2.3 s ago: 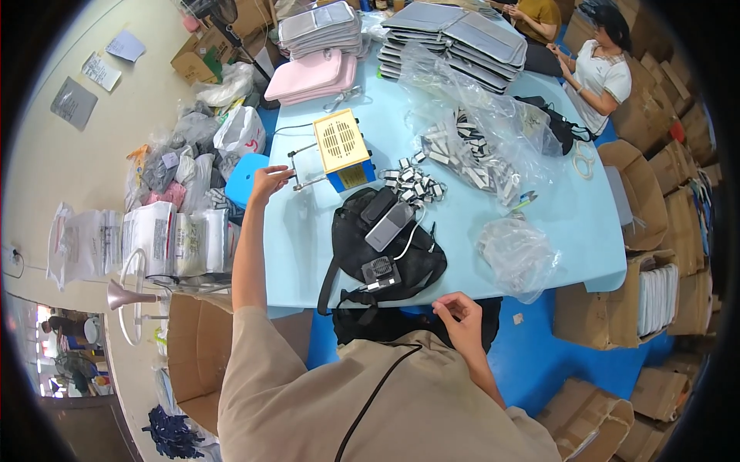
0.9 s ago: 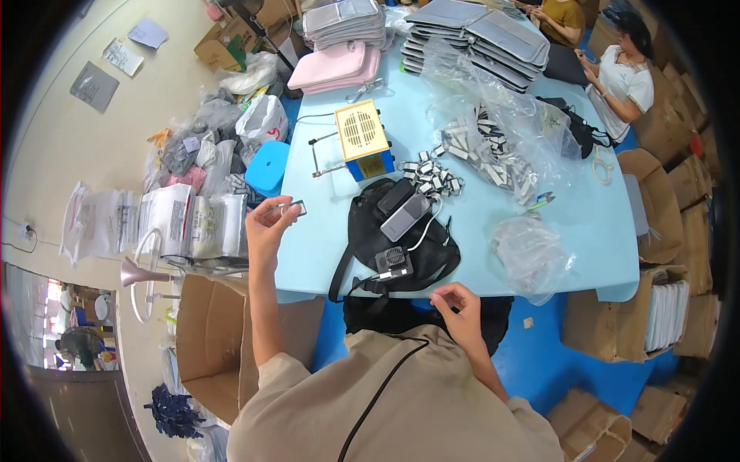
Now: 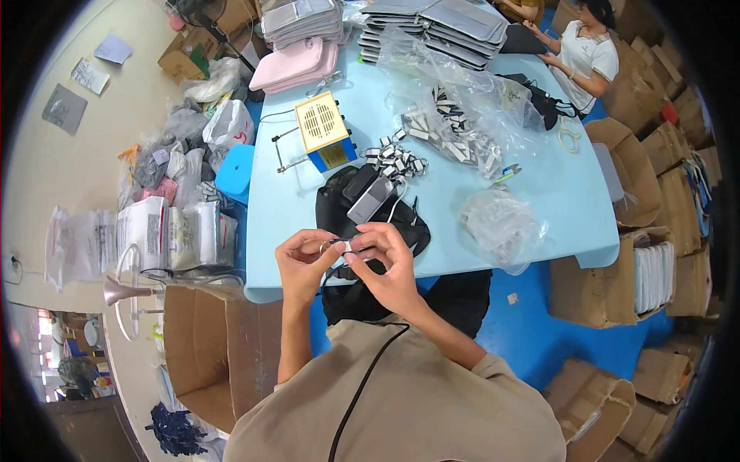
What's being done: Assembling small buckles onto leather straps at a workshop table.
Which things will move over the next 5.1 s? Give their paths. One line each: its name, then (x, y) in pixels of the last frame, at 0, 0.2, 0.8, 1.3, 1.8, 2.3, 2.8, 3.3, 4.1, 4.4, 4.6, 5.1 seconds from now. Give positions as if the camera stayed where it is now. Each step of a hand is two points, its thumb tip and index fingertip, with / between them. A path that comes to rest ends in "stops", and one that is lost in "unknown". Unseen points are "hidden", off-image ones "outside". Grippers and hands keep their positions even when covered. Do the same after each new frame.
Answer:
short gray strap with black edges and metal buckle: (342, 247) (349, 253) (354, 251) (358, 251) (337, 227) (266, 157) (269, 166) (291, 173) (396, 174) hidden hidden hidden
left hand: (339, 245)/(331, 236) (347, 252)/(339, 243) (353, 253)/(345, 246) (358, 254)/(349, 242) (334, 233)/(332, 217) (270, 157)/(264, 151) (273, 167)/(266, 162) (291, 179)/(286, 175) (398, 178)/(398, 165) (450, 121)/(449, 117) stops
right hand: (349, 258)/(359, 229) (357, 260)/(367, 234) (363, 259)/(375, 233) (366, 257)/(374, 237) (368, 253)/(381, 226) (409, 289)/(418, 296) (412, 279)/(420, 286) (410, 282)/(416, 291) (498, 256)/(496, 262) (492, 238)/(498, 223) (487, 242)/(494, 221) (483, 223)/(488, 210)

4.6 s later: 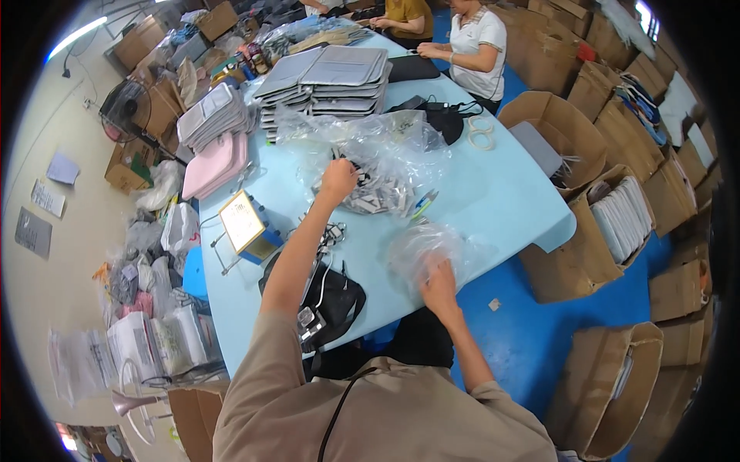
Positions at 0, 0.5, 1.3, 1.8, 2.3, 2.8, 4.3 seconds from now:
short gray strap with black edges: hidden hidden (386, 331) (378, 331) (373, 334) (372, 330) (361, 330)
small metal buckle: hidden hidden (407, 319) (371, 328) (372, 332) (362, 334) hidden
left hand: (354, 174)/(352, 172) (352, 176)/(351, 172) (377, 332)/(378, 326) (369, 334)/(369, 326) (360, 336)/(365, 317) (368, 341)/(361, 335) (359, 332)/(353, 325)
right hand: (425, 277)/(425, 255) (418, 259)/(418, 245) (409, 326)/(415, 318) (377, 339)/(378, 327) (378, 334)/(379, 327) (373, 334)/(377, 329) (369, 337)/(367, 327)

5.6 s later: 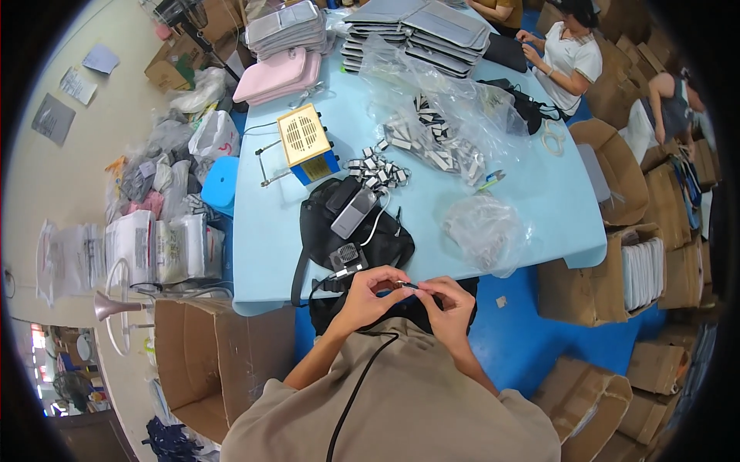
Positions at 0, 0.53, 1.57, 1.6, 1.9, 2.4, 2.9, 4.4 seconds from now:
short gray strap with black edges: (408, 285) (264, 184) (260, 175) (260, 175) (260, 174) (260, 175) (261, 175) (282, 226)
small metal buckle: (399, 282) hidden hidden hidden hidden hidden hidden (270, 226)
left hand: (408, 291)/(409, 281) (263, 189)/(260, 185) (259, 174)/(260, 173) (259, 174)/(259, 173) (260, 174)/(260, 172) (259, 173)/(260, 172) (258, 173)/(259, 172) (279, 229)/(278, 214)

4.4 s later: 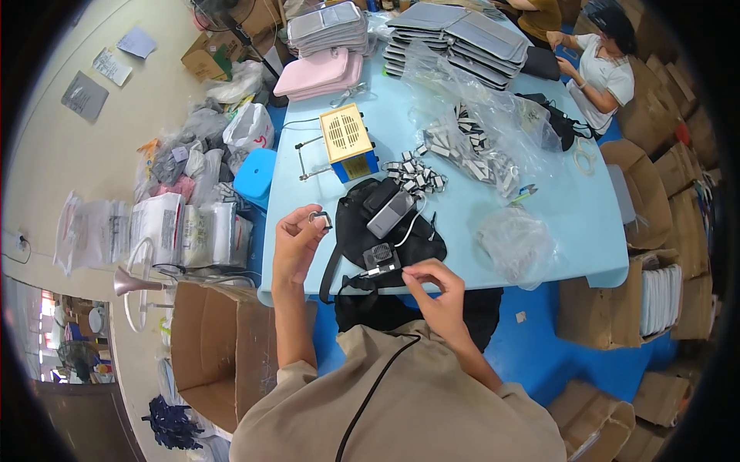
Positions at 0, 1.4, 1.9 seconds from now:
short gray strap with black edges: (324, 218) (370, 249) (377, 255)
small metal buckle: (312, 217) (358, 250) (365, 255)
left hand: (321, 221)/(321, 206) (366, 255)/(360, 243) (374, 259)/(367, 243)
right hand: (408, 277)/(407, 271) (376, 261)/(391, 239) (383, 263)/(396, 246)

